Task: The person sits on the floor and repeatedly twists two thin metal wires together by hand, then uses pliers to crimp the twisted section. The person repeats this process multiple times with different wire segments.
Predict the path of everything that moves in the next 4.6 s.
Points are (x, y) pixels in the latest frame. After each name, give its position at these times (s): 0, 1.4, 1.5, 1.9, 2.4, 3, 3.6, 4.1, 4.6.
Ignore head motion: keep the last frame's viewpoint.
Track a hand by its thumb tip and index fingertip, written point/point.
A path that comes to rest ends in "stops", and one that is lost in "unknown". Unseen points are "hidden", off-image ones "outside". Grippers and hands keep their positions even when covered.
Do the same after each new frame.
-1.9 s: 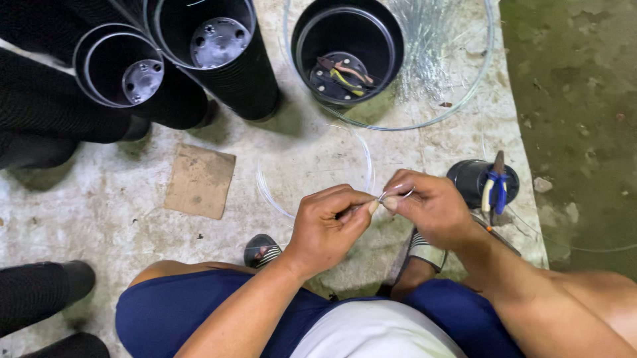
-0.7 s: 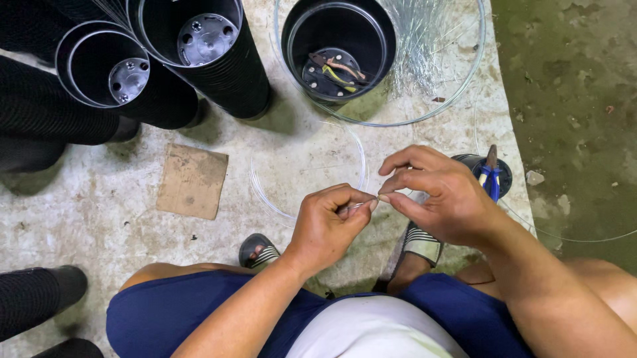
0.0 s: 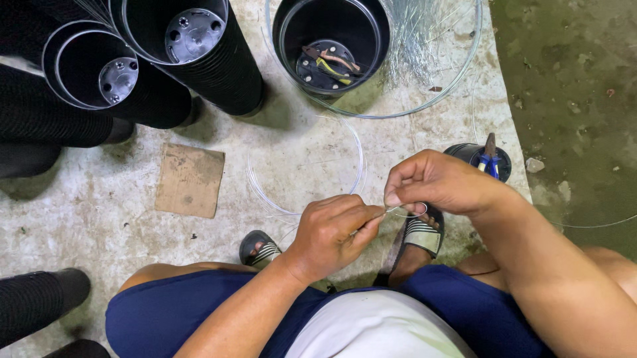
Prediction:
pair of thin metal wires twisted together: (388, 209) (368, 188) (368, 189) (378, 203) (382, 204) (381, 208) (378, 206) (386, 215) (376, 205)
left hand: (378, 221)/(381, 211) (359, 192)/(360, 187) (362, 193)/(362, 188) (370, 213)/(370, 207) (370, 213)/(370, 205) (365, 222)/(368, 207) (364, 224)/(369, 209) (375, 230)/(375, 222) (367, 214)/(366, 210)
right hand: (393, 201)/(393, 206) (374, 194)/(378, 189) (375, 195)/(377, 193) (386, 198)/(387, 197) (389, 196)/(384, 197) (404, 196)/(395, 185) (386, 216)/(383, 201) (389, 226)/(393, 228) (383, 213)/(390, 201)

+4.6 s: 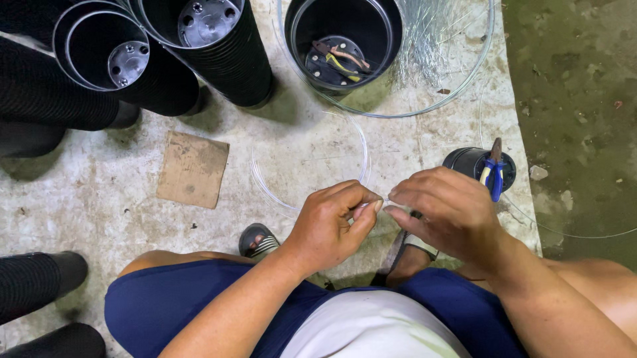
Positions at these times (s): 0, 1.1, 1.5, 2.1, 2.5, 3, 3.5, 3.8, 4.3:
pair of thin metal wires twisted together: (384, 202) (390, 213) (388, 205) (388, 205) (392, 218) (390, 213) (401, 183) (400, 171) (384, 172)
left hand: (374, 210)/(373, 206) (379, 229)/(376, 224) (375, 217)/(376, 206) (378, 218)/(373, 214) (378, 236)/(380, 229) (378, 228)/(372, 222) (374, 188)/(374, 170) (396, 204)/(392, 178) (382, 196)/(383, 191)
right hand: (390, 210)/(398, 198) (392, 211)/(394, 219) (409, 213)/(402, 198) (392, 213)/(398, 200) (403, 228)/(406, 219) (397, 220)/(401, 211) (413, 188)/(412, 185) (400, 180)/(395, 179) (446, 146)/(452, 139)

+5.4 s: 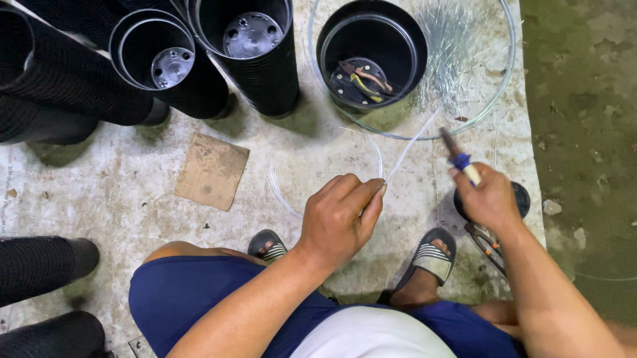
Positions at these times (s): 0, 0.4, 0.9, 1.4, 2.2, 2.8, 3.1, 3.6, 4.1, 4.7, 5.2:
pair of thin metal wires twisted together: (397, 165) (388, 164) (391, 164) (391, 164) (397, 163) (403, 168) (410, 168) (415, 171) (406, 162) stops
pliers with blue and cream handles: (462, 161) (415, 214) (410, 214) (410, 216) (411, 215) (412, 219) (412, 219) (415, 220) (409, 209) (406, 213) (407, 215)
left hand: (380, 195)/(380, 184) (369, 197)/(371, 181) (369, 202)/(370, 190) (373, 196)/(374, 193) (377, 193)/(382, 198) (373, 195)/(383, 205) (373, 196)/(384, 206) (372, 196)/(383, 206) (379, 190)/(374, 177) (370, 194)/(369, 178) (370, 192)/(372, 178)
right hand: (457, 176)/(464, 182) (410, 232)/(402, 226) (405, 232)/(402, 219) (405, 233)/(402, 217) (402, 233)/(396, 229) (404, 233)/(401, 226) (404, 232)/(402, 222) (405, 228)/(406, 220) (403, 225)/(406, 214) (400, 231)/(397, 220) (401, 229)/(400, 221)

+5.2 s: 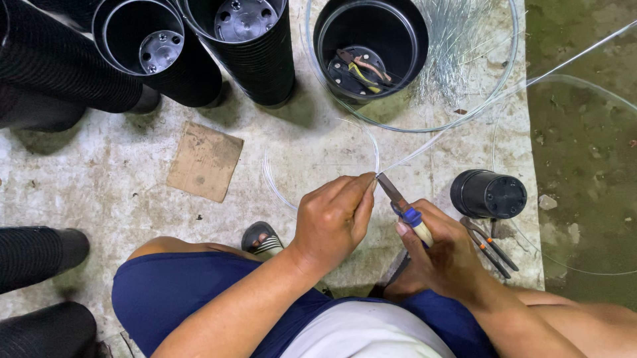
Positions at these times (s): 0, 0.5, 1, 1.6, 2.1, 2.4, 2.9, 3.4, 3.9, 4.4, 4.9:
pliers with blue and cream handles: (408, 214) (410, 214) (410, 215) (411, 215) (409, 215) (408, 211) (410, 211) (411, 211) (415, 216) (420, 222) (412, 213)
left hand: (370, 190)/(373, 175) (374, 188)/(376, 179) (377, 188)/(378, 185) (378, 190)/(379, 185) (375, 189)/(380, 185) (375, 185)/(379, 185) (375, 184)/(382, 184) (376, 186)/(383, 187) (372, 190)/(385, 196) (377, 200)/(391, 208) (377, 192)/(378, 186)

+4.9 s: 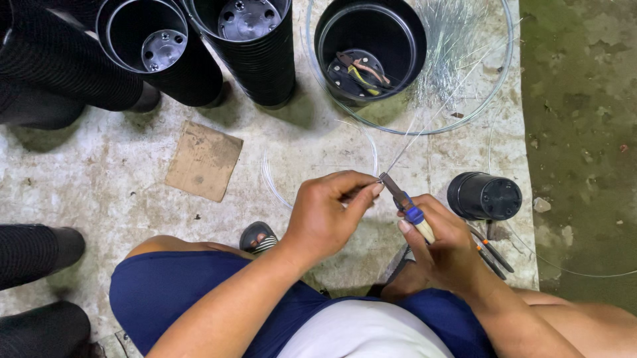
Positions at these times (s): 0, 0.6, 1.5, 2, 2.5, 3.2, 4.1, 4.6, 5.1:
pair of thin metal wires twisted together: (400, 156) (397, 164) (398, 157) (396, 164) (395, 163) (392, 169) (384, 195) (400, 184) (381, 201)
pliers with blue and cream handles: (410, 212) (415, 218) (414, 213) (415, 216) (416, 214) (415, 219) (481, 177) (501, 188) (510, 195)
left hand: (376, 192)/(376, 186) (377, 196)/(385, 199) (379, 195)/(381, 192) (380, 198)/(382, 200) (379, 197)/(381, 197) (378, 198)/(379, 204) (378, 204)/(376, 209) (380, 205)/(381, 205) (374, 207)/(375, 202)
right hand: (402, 226)/(401, 217) (407, 230)/(405, 218) (406, 229)/(400, 220) (409, 230)/(409, 219) (410, 228)/(402, 219) (410, 233)/(409, 220) (471, 181)/(487, 182) (502, 174)/(522, 176) (397, 215)/(383, 188)

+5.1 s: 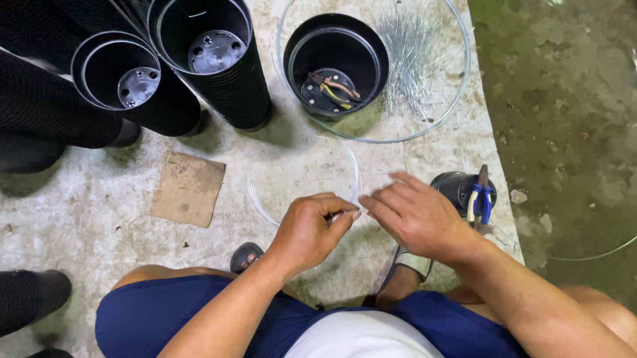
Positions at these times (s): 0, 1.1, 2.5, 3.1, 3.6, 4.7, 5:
pair of thin metal wires twisted together: (361, 209) (360, 196) (424, 162) (382, 219) (362, 187) (295, 200) (322, 186)
left hand: (356, 215)/(356, 210) (288, 216)/(289, 212) (275, 194)/(275, 187) (373, 227)/(377, 216) (358, 187)/(364, 189) (260, 135)/(266, 136) (303, 148)/(310, 148)
right hand: (378, 220)/(362, 196) (433, 199)/(418, 183) (470, 175)/(469, 169) (399, 229)/(396, 222) (382, 217)/(374, 194) (343, 265)/(336, 261) (354, 229)/(345, 226)

